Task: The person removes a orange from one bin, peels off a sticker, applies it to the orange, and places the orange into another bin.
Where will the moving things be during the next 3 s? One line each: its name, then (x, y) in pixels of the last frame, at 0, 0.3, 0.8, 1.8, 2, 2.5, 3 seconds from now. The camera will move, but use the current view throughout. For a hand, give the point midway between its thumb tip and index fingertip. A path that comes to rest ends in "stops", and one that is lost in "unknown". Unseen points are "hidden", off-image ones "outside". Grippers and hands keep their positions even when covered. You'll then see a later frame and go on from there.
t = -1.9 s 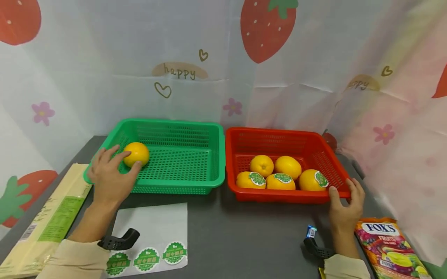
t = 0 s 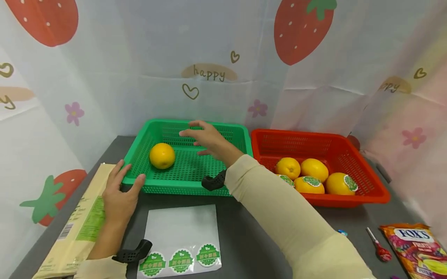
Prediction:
right hand: (183, 130) (169, 139) (161, 147) (170, 154) stops

